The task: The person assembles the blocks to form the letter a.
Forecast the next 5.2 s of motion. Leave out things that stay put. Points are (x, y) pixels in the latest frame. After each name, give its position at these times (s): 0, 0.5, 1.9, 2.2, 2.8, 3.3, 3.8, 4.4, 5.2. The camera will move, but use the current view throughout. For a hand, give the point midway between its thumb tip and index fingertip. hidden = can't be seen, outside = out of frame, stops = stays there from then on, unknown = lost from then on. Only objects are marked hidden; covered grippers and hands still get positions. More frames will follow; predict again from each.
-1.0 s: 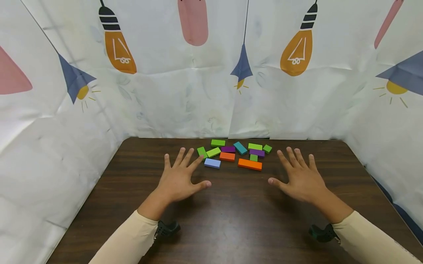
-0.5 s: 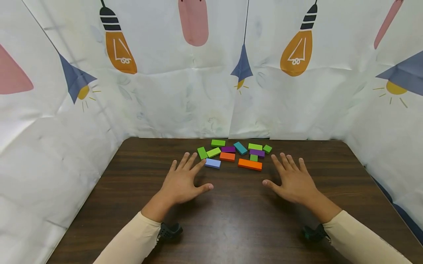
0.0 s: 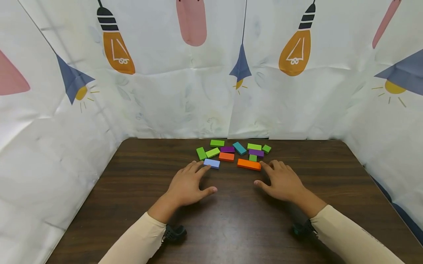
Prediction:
long orange block: (249, 164) (249, 164) (243, 173) (243, 172) (243, 170) stops
small green square block: (253, 158) (253, 158) (253, 158) (253, 158) (253, 158) (253, 158) (253, 158) (254, 161) (256, 168)
left hand: (207, 178) (211, 180) (219, 185) (222, 186) (233, 186) stops
right hand: (252, 174) (246, 176) (239, 182) (238, 179) (239, 176) (238, 174) (247, 165) (249, 167) (253, 172)

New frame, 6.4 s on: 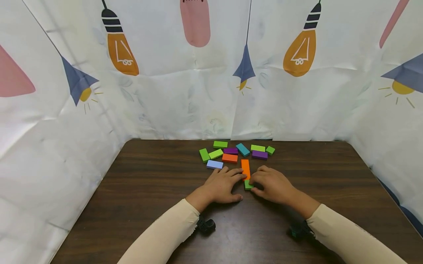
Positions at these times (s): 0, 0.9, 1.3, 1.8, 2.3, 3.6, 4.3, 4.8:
left hand: (240, 188) (240, 188) (240, 188) (240, 188) (240, 188) (240, 187) (220, 165) (225, 160)
right hand: (245, 190) (244, 191) (244, 191) (244, 190) (241, 177) stops

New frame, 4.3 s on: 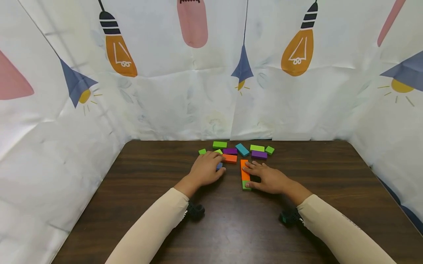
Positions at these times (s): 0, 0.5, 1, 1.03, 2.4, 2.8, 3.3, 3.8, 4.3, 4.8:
magenta-purple block: (230, 151) (230, 151) (230, 151) (230, 151) (232, 149) (232, 150) (224, 151) (216, 152) (216, 154) (218, 156)
green rectangular block: (202, 153) (202, 153) (202, 153) (202, 153) (202, 153) (201, 153) (193, 154) (185, 155) stops
left hand: (219, 165) (224, 160) (223, 160) (223, 160) (228, 160) (224, 153) (214, 153) (206, 153) (208, 154) (210, 156)

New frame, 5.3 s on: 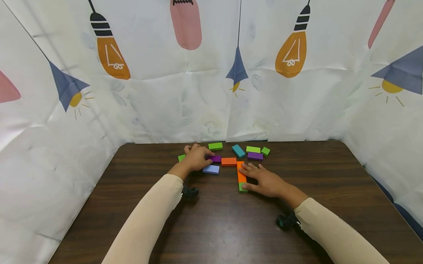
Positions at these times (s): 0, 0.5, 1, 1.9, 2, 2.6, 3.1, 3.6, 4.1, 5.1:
light blue block: (211, 169) (211, 169) (213, 169) (213, 173) (213, 174) (212, 175) (224, 186) (231, 194) (236, 200) (240, 204)
left hand: (207, 159) (206, 157) (206, 171) (206, 173) (206, 174) (206, 179) (218, 191) (225, 199) (231, 206) (232, 209)

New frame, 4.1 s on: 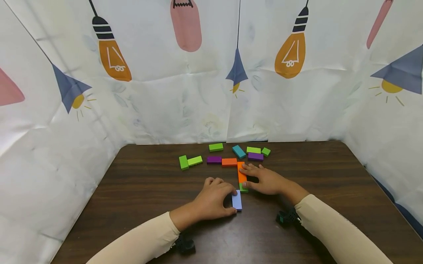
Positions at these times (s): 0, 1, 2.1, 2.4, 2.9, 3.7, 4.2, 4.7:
light blue block: (237, 200) (241, 204) (245, 202) stops
left hand: (231, 206) (232, 209) (237, 206) (237, 206) (235, 205) (196, 168) (190, 163) (188, 163)

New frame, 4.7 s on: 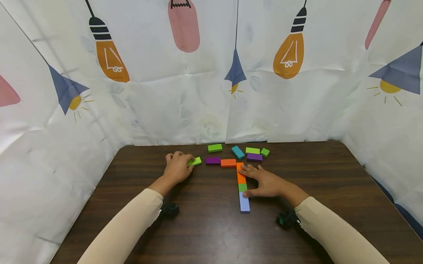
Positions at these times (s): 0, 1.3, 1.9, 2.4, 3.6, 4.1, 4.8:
lime green block: (194, 161) (210, 173) (222, 183) (224, 185) (229, 189) stops
left hand: (187, 164) (203, 177) (214, 186) (217, 189) (222, 193) (224, 192) (209, 179)

